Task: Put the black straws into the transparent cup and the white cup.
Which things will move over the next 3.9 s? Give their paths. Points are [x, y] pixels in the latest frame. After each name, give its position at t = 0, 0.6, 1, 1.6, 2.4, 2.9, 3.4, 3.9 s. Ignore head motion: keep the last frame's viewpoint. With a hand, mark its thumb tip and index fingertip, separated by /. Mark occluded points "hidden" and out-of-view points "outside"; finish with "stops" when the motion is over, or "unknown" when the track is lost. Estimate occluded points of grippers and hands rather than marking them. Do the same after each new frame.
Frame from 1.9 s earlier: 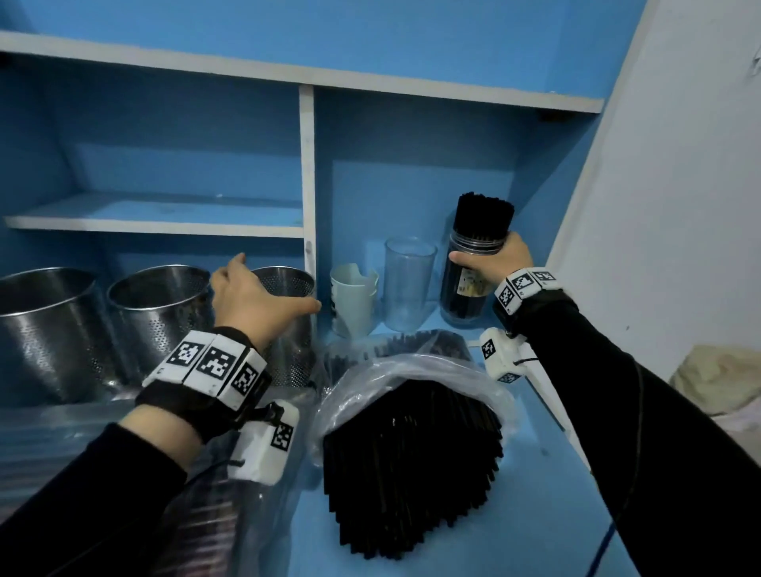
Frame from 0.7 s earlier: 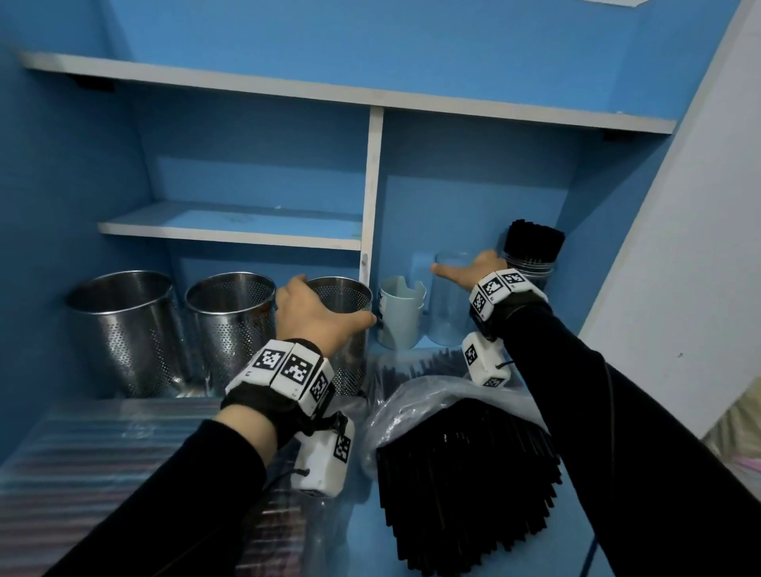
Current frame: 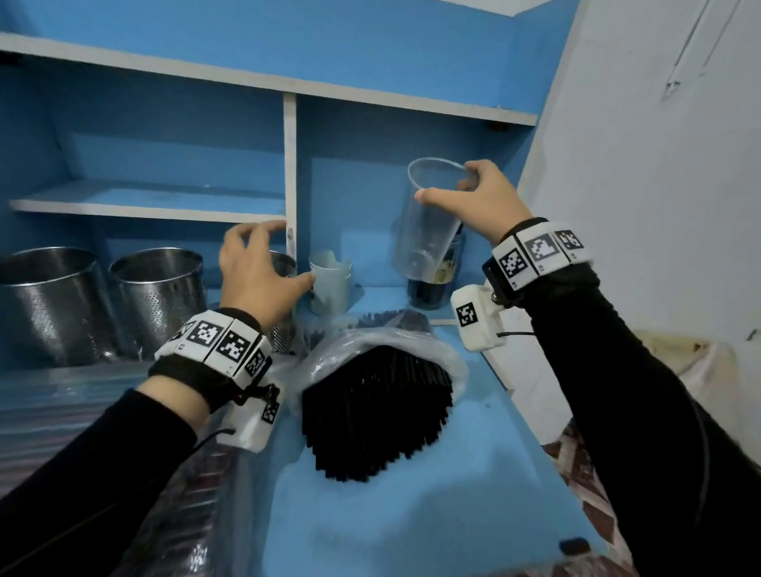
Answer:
transparent plastic cup: [429, 221] [513, 451] [512, 510] stops
bunch of black straws: hidden hidden hidden hidden [373, 409] [430, 429] [453, 422] [442, 424]
left hand: [312, 274]/[283, 224] [338, 368]/[364, 361] [318, 359]/[353, 361] [328, 360]/[340, 351] [346, 364]/[348, 345] [420, 457]/[430, 398] [490, 459]/[471, 444] [481, 462]/[461, 476]
right hand: [418, 189]/[467, 164] [487, 387]/[531, 346] [475, 347]/[521, 301] [315, 428]/[316, 384] [377, 426]/[356, 412] [459, 481]/[411, 455] [468, 355]/[452, 313] [444, 438]/[483, 305]

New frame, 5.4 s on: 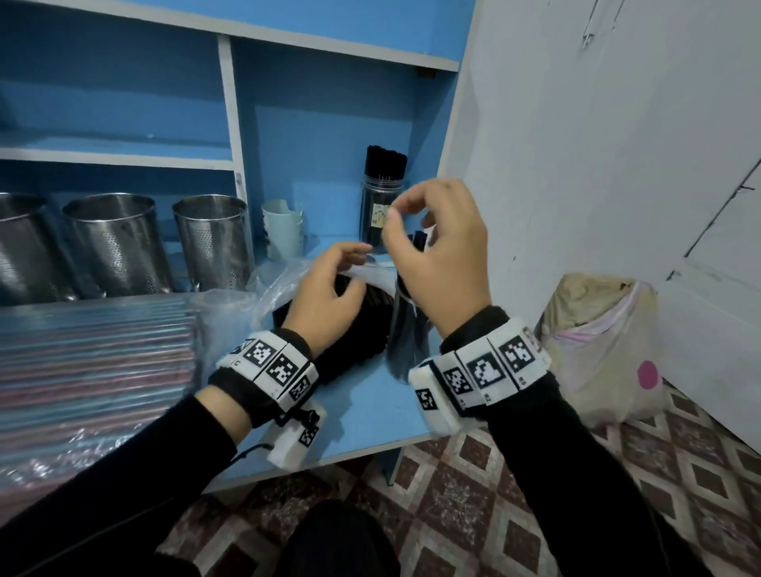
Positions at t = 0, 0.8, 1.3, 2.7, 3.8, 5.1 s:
bunch of black straws: hidden hidden [309, 340] [368, 341] [489, 206] [426, 296]
left hand: [359, 279]/[370, 249] [262, 304]/[286, 292] [269, 303]/[291, 285] [401, 363]/[393, 355] [462, 317]/[395, 226] [442, 321]/[413, 252]
right hand: [395, 212]/[399, 215] [294, 348]/[284, 323] [306, 324]/[284, 318] [338, 288]/[338, 270] [455, 199]/[462, 211] [414, 214]/[409, 219]

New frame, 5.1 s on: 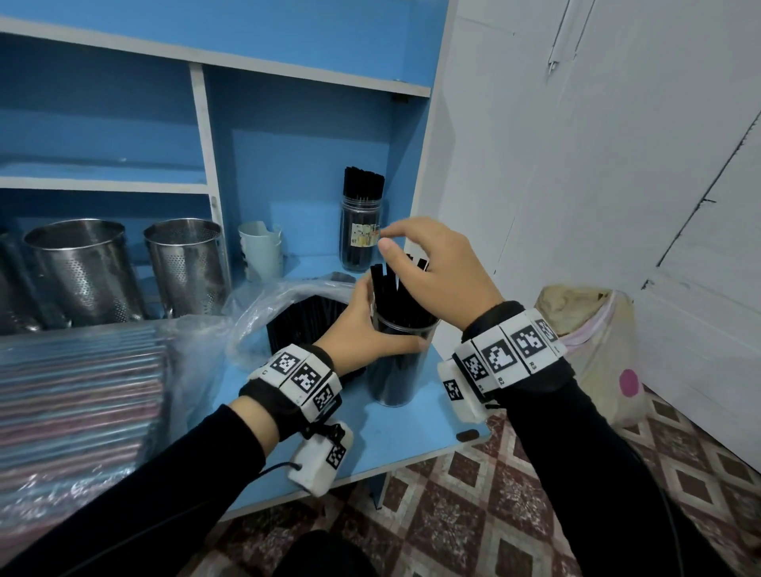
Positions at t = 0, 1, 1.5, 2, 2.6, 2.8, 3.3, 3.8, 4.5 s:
bunch of black straws: hidden hidden [303, 347] [314, 338] [350, 340] [350, 369] [389, 339] [477, 218] [403, 295]
left hand: [420, 343]/[390, 273] [259, 303]/[270, 294] [262, 304]/[273, 294] [301, 359]/[324, 302] [386, 360]/[370, 355] [383, 391]/[373, 381] [420, 389]/[416, 349] [435, 342]/[398, 277] [430, 342]/[409, 291]
right hand: [386, 238]/[383, 242] [302, 335]/[297, 314] [312, 331]/[304, 324] [327, 367]/[314, 354] [331, 285]/[321, 252] [319, 325]/[316, 307] [346, 346]/[354, 339] [459, 186]/[481, 193] [387, 248]/[382, 210]

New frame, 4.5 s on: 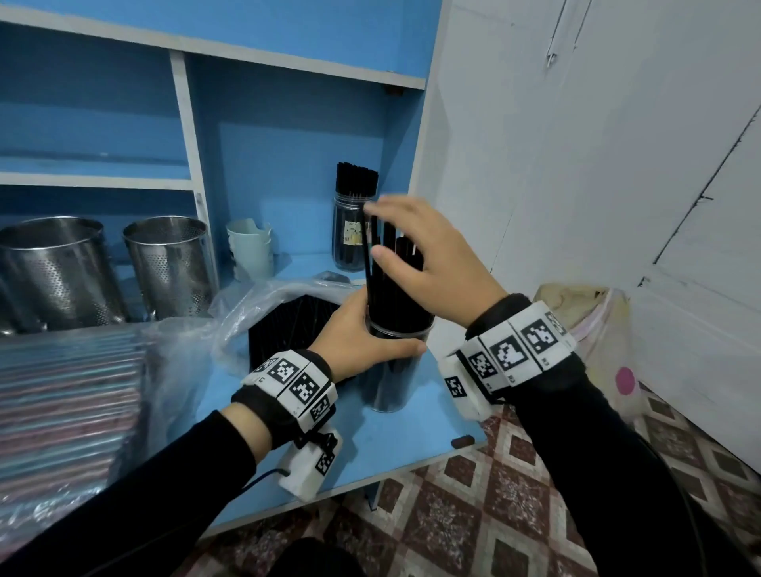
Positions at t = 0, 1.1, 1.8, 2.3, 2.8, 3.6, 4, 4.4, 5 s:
bunch of black straws: hidden hidden hidden [285, 360] [295, 360] [358, 325] [350, 378] [347, 372] [414, 292]
left hand: [423, 346]/[402, 292] [271, 295]/[281, 277] [248, 316]/[258, 304] [245, 319]/[261, 305] [248, 324]/[263, 299] [375, 345]/[368, 343] [388, 395]/[376, 383] [384, 391]/[368, 404] [426, 362]/[400, 288]
right hand: [377, 248]/[372, 207] [299, 263]/[301, 264] [282, 353]/[273, 335] [291, 346]/[277, 333] [307, 357]/[291, 353] [346, 326]/[341, 252] [295, 355]/[291, 306] [316, 346]/[313, 328] [365, 301]/[371, 301]

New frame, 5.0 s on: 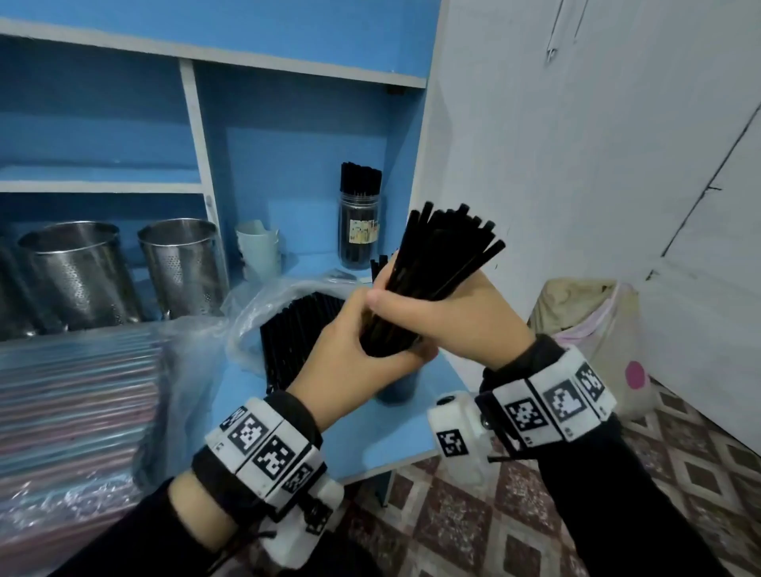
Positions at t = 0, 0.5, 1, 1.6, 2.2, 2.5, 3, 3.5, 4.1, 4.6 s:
bunch of black straws: [419, 283] [459, 220] [405, 288] [399, 318] hidden hidden hidden hidden hidden hidden
bunch of black straws: hidden hidden hidden hidden hidden hidden [293, 345] [306, 356] [313, 354] [342, 346]
left hand: [432, 351]/[405, 281] [430, 346]/[401, 285] [432, 346]/[403, 276] [432, 345]/[396, 286] [239, 296]/[252, 268] [249, 325]/[260, 307] [251, 325]/[256, 308] [252, 326]/[261, 307] [264, 307]/[275, 280] [344, 351]/[341, 334]
right hand: [372, 293]/[377, 292] [425, 219]/[436, 230] [385, 227]/[415, 163] [378, 276]/[373, 248] [280, 305]/[285, 312] [258, 380]/[283, 335] [297, 358]/[281, 354] [309, 340]/[294, 348] [324, 349]/[300, 350] [342, 368]/[310, 349]

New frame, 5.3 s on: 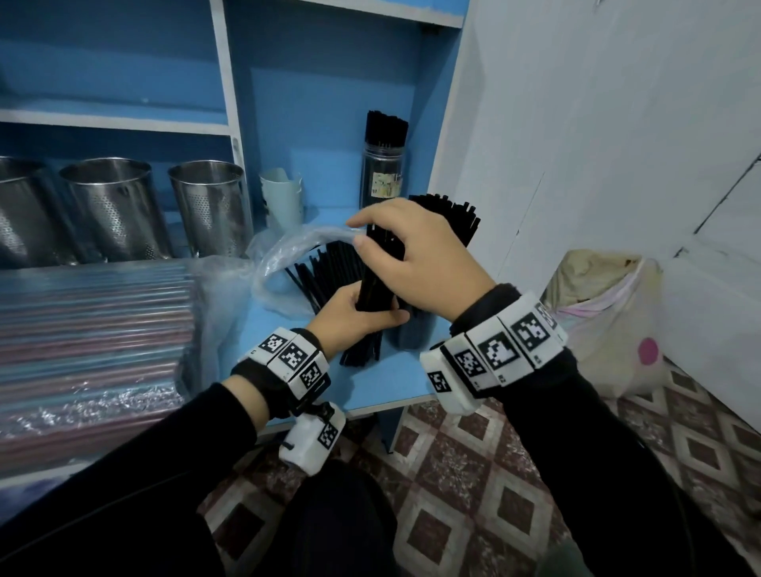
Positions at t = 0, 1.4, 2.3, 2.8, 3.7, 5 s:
bunch of black straws: [376, 292] [487, 161] [447, 205] [445, 221] [433, 244] [427, 241]
left hand: [404, 316]/[391, 306] [454, 284]/[429, 228] [454, 283]/[434, 230] [454, 283]/[429, 233] [450, 279]/[433, 229] [431, 289]/[415, 228]
right hand: [358, 235]/[348, 221] [454, 160]/[468, 172] [409, 198]/[438, 181] [450, 179]/[447, 144] [437, 233]/[432, 214] [436, 183]/[435, 168]

